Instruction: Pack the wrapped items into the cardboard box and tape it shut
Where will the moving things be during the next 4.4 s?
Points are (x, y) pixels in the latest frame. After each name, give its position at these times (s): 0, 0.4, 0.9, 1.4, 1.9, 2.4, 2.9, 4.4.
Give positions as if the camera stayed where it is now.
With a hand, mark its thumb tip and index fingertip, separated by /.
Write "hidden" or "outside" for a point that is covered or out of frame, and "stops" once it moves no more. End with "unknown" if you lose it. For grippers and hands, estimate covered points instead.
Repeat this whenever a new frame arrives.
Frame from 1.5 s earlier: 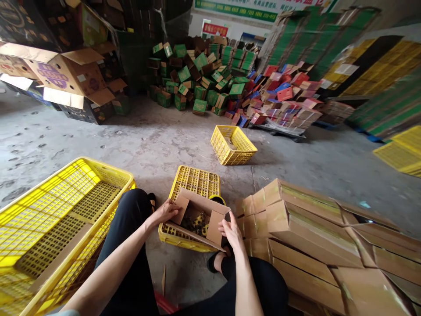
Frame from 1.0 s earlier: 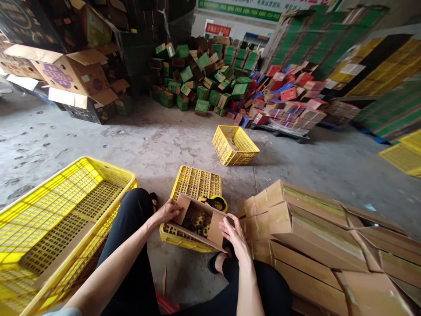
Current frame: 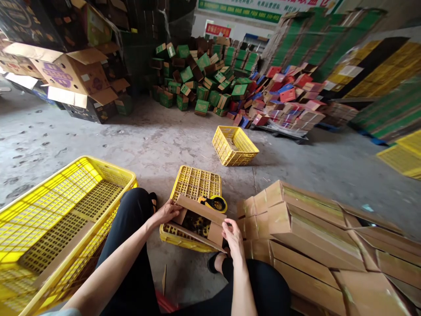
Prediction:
left hand: (179, 213)/(184, 209) (180, 212)/(183, 210) (180, 210)/(182, 203) (179, 223)/(182, 207) (175, 227)/(182, 208) (177, 219)/(180, 203) (179, 216)/(179, 200) (182, 210)/(182, 202)

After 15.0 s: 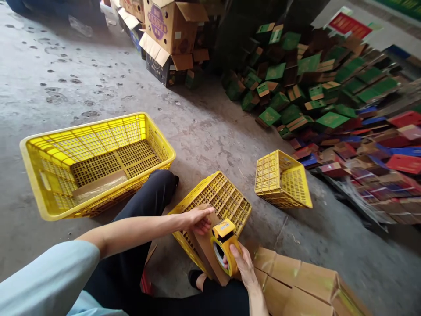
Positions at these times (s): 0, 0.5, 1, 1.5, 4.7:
yellow tape dispenser: (226, 248) (223, 243) (222, 240) (217, 235) (217, 236)
right hand: (230, 243)/(227, 249) (225, 239)/(223, 242) (222, 235)/(222, 245) (217, 228)/(219, 240) (215, 227)/(219, 238)

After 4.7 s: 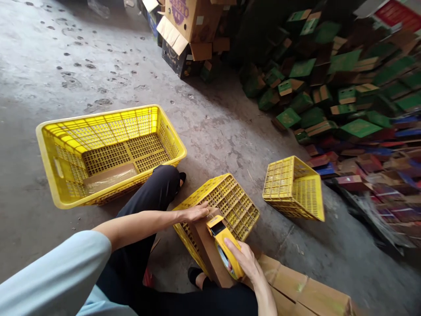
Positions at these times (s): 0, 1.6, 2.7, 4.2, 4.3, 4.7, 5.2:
small brown cardboard box: (213, 246) (215, 250) (217, 250) (216, 231) (220, 244) (217, 255) (218, 256)
yellow tape dispenser: (226, 248) (232, 256) (234, 261) hidden (232, 254) (235, 266) (236, 272)
left hand: (211, 214)/(215, 206) (201, 250)/(215, 222) (202, 251)/(217, 225) (208, 243)/(216, 224) (208, 246)/(217, 226) (203, 252)/(218, 230) (205, 264)/(220, 236)
right hand: (225, 238)/(228, 249) (229, 244)/(231, 256) (231, 245)/(232, 260) unknown

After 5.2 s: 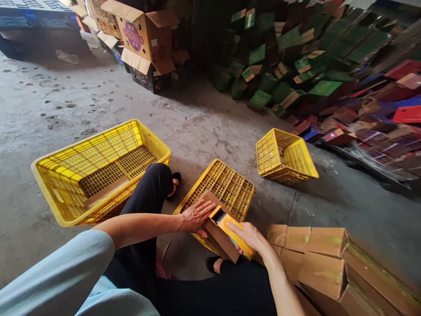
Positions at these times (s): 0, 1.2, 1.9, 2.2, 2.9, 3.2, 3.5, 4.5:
yellow tape dispenser: (233, 232) (247, 248) (246, 252) (248, 253) (249, 253) (249, 255) (260, 266) (256, 267)
left hand: (208, 237)/(215, 209) (207, 241)/(215, 212) (212, 249)/(220, 218) (212, 247)/(219, 217) (217, 252)/(224, 222) (216, 252)/(223, 222) (215, 252)/(224, 223) (207, 238)/(227, 228)
right hand: (227, 223)/(232, 234) (240, 237)/(245, 250) (239, 243)/(246, 252) (241, 243)/(247, 255) (243, 243)/(249, 255) (243, 245)/(248, 256) (250, 250)/(255, 266) (251, 253)/(256, 270)

